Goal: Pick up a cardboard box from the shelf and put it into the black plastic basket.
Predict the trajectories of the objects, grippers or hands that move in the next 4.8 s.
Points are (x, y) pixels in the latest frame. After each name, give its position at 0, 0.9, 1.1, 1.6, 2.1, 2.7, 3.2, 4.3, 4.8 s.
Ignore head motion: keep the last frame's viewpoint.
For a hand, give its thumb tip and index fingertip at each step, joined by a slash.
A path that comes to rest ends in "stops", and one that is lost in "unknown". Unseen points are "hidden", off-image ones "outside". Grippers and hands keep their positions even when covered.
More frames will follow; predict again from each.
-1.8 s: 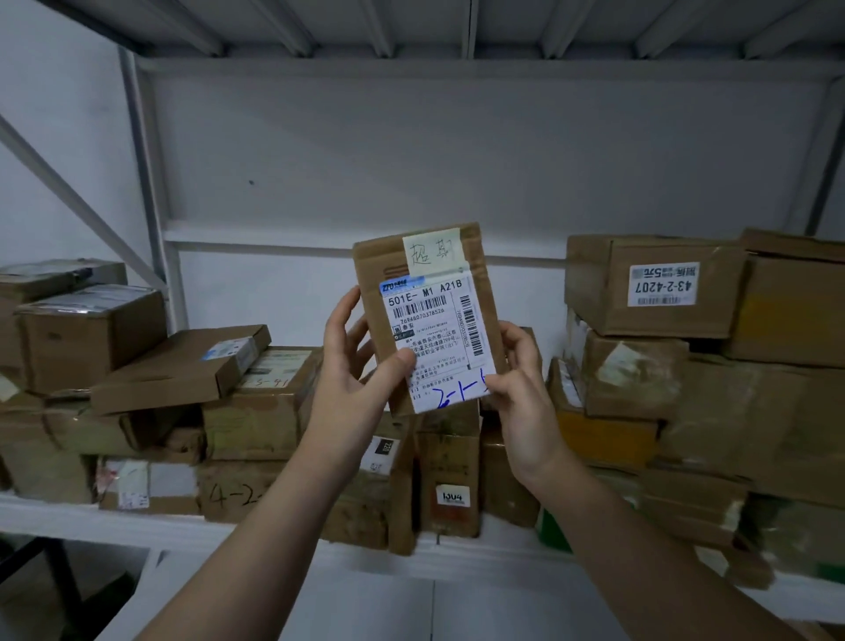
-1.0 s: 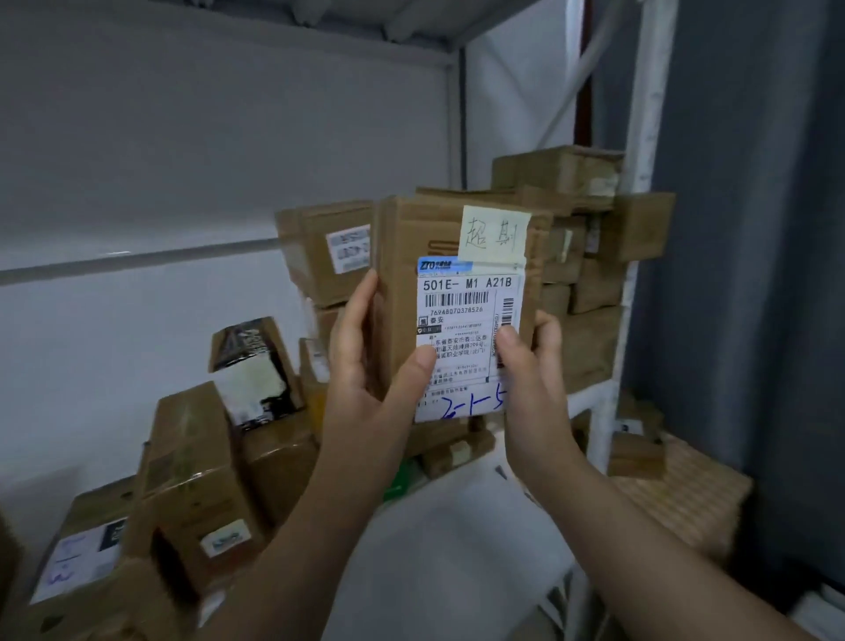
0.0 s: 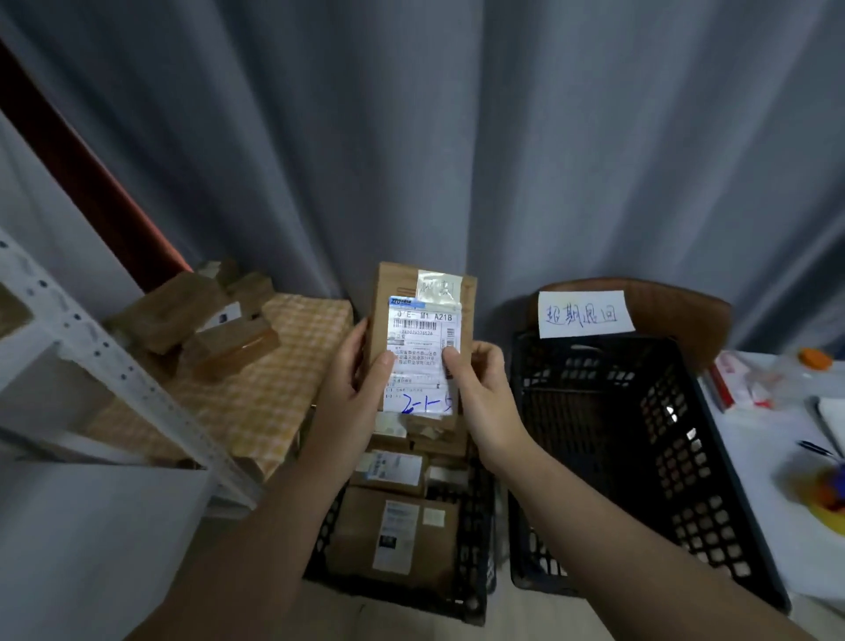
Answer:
small cardboard box marked 2-1-5: (420, 346) (388, 365) (390, 370) (392, 374) (388, 368) (388, 368) hidden hidden hidden
left hand: (392, 349)/(379, 313) (381, 373)/(377, 362) (379, 378)/(371, 368) (385, 405)/(386, 380) (377, 389)/(380, 364) (194, 428)/(186, 427) unknown
right hand: (447, 348)/(455, 348) (404, 377)/(414, 368) (399, 383)/(420, 377) (412, 409)/(424, 384) (412, 398)/(419, 375) (255, 381)/(252, 369) unknown

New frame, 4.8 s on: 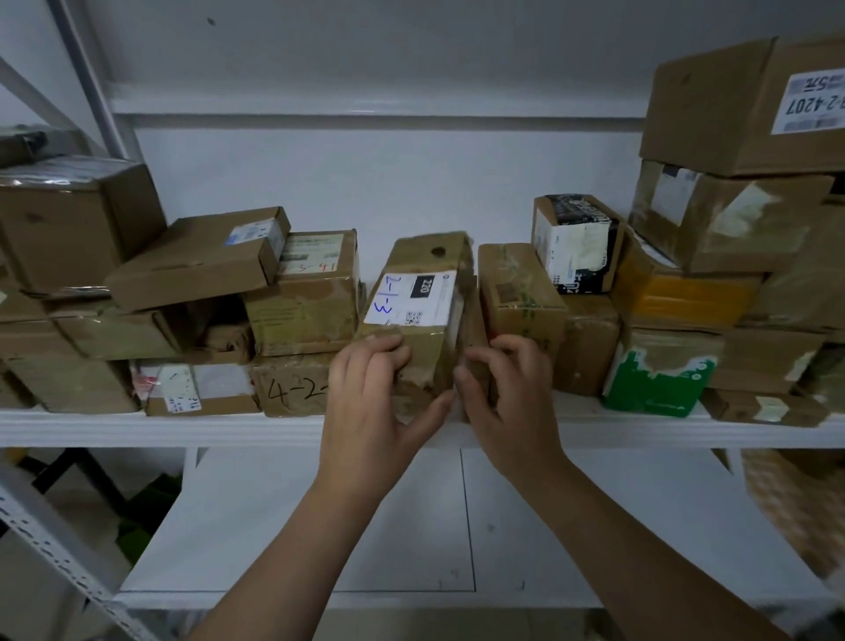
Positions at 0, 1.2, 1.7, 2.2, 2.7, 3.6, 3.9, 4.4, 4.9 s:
long taped cardboard box marked 2-1-3: (415, 315) (413, 264) (394, 270) (308, 234) (154, 221) (165, 224) stops
flat cardboard box with barcode label: (473, 341) (473, 341) (473, 341) (473, 341) (473, 341) (473, 341) (473, 341) (431, 389) (435, 360)
left hand: (446, 391)/(403, 357) (341, 310)/(308, 246) (314, 340)/(265, 277) (259, 289)/(243, 229) (143, 270)/(113, 180) (320, 410)/(330, 379) (425, 448)/(425, 385) (414, 462)/(415, 413) (401, 356)/(372, 309)
right hand: (459, 365)/(465, 351) (503, 254)/(531, 205) (493, 268)/(516, 202) (402, 277)/(417, 219) (122, 210)/(194, 166) (389, 371)/(388, 353) (468, 430)/(458, 404) (464, 413)/(453, 409) (455, 428)/(451, 378)

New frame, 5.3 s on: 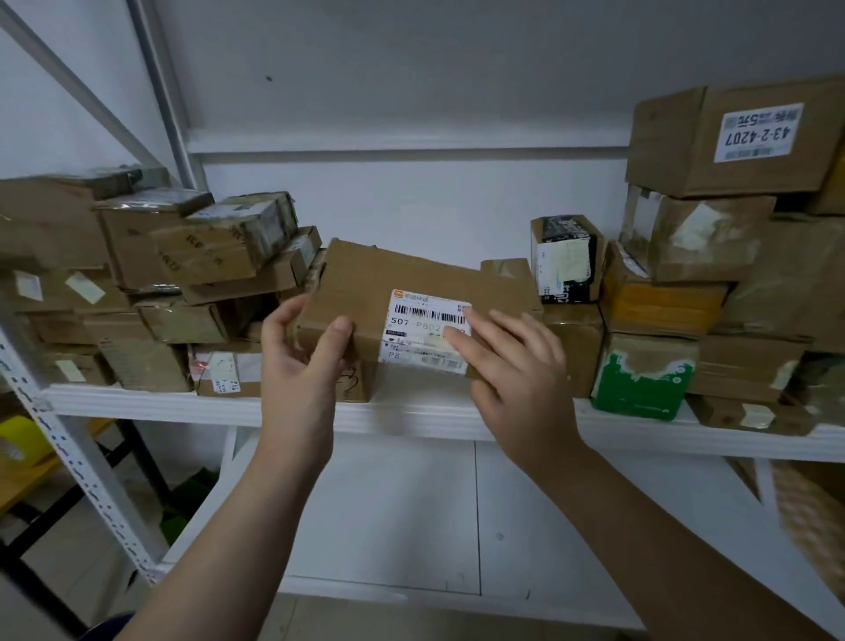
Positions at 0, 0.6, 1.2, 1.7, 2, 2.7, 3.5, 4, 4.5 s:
flat cardboard box with barcode label: (420, 311) (423, 315) (384, 265) (342, 258) (339, 254) (351, 256) stops
cardboard box with red print: (508, 278) (508, 278) (508, 278) (508, 278) (508, 278) (508, 278) (447, 319) (483, 331) (463, 366)
left hand: (348, 313)/(310, 292) (335, 326)/(312, 308) (312, 272)/(293, 231) (269, 286)/(261, 240) (260, 276)/(263, 237) (388, 321)/(400, 289) (435, 319)/(415, 312) (459, 347)/(428, 319) (425, 367)/(449, 317)
right hand: (490, 360)/(454, 321) (508, 359)/(499, 314) (398, 301)/(388, 267) (324, 294)/(316, 259) (309, 286)/(309, 252) (462, 303)/(468, 276) (450, 382)/(471, 344) (506, 388)/(509, 358) (520, 350)/(536, 288)

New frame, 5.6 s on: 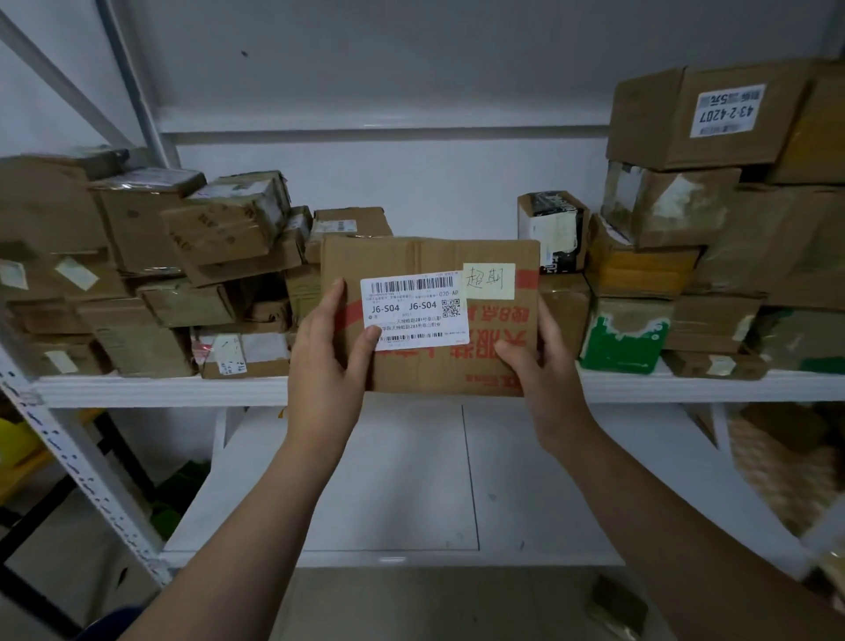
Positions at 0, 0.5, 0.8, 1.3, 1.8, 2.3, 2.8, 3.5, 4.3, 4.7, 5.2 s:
cardboard box with red print: (430, 315) (543, 365) (759, 460) outside outside outside outside outside outside hidden hidden
left hand: (371, 325)/(334, 277) (481, 366)/(434, 308) (694, 439)/(634, 369) outside outside outside outside outside outside (757, 365)/(714, 334) (555, 236)/(537, 196)
right hand: (498, 344)/(513, 285) (624, 414)/(650, 361) outside outside outside outside outside outside outside (837, 357)/(812, 344) (577, 281)/(573, 263)

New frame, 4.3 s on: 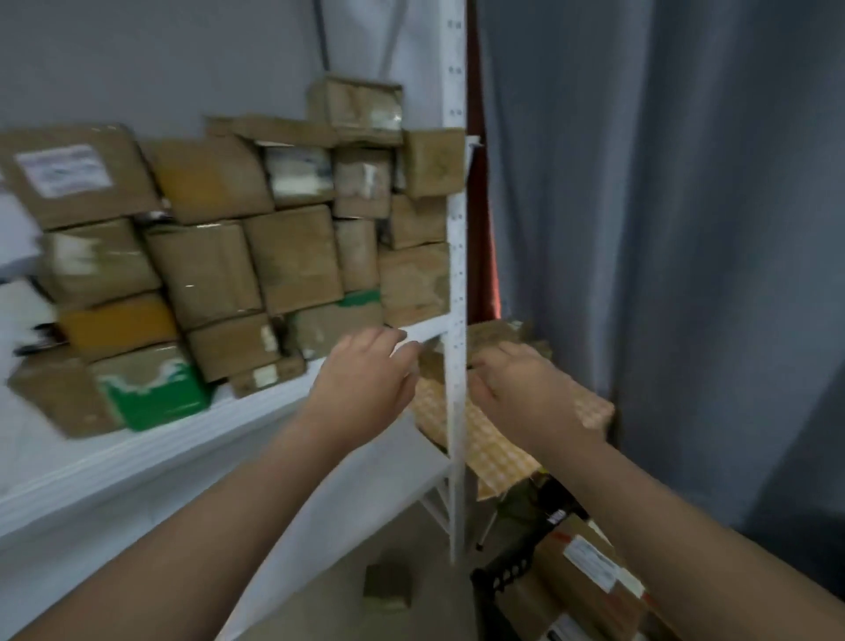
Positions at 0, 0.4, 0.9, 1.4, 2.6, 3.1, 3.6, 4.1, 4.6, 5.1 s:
small cardboard box with black and white sides: (24, 315) (24, 315) (24, 315) (11, 299) outside outside outside outside outside outside
left hand: (401, 381)/(401, 361) (88, 416)/(91, 388) outside outside outside outside outside outside outside outside
right hand: (470, 366)/(469, 359) (167, 379)/(173, 369) outside outside outside outside outside outside outside outside

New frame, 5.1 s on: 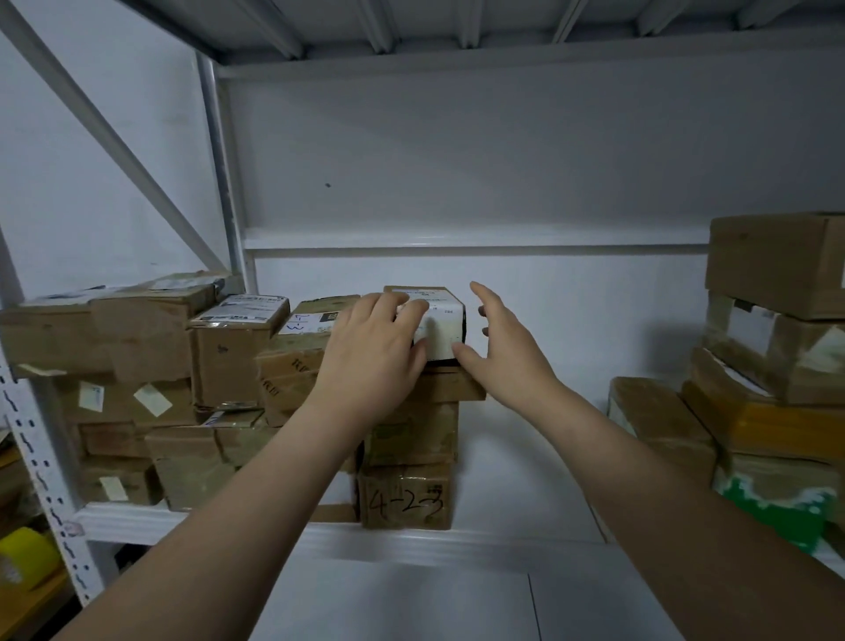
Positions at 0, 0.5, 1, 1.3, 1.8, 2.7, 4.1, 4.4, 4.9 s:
cardboard box labelled 43-2-4207: (779, 264) (779, 264) (779, 264) (802, 266) (763, 204) (626, 346) (572, 371) (627, 372) outside
left hand: (418, 342)/(414, 309) (570, 340)/(559, 311) (834, 314)/(824, 242) outside/(824, 195) outside/(797, 202) (666, 404)/(630, 380) (573, 431)/(564, 398) (607, 438)/(588, 396) outside
right hand: (452, 338)/(473, 277) (639, 317)/(631, 296) outside outside outside (732, 397)/(686, 350) (663, 456)/(685, 406) (706, 468)/(732, 430) outside

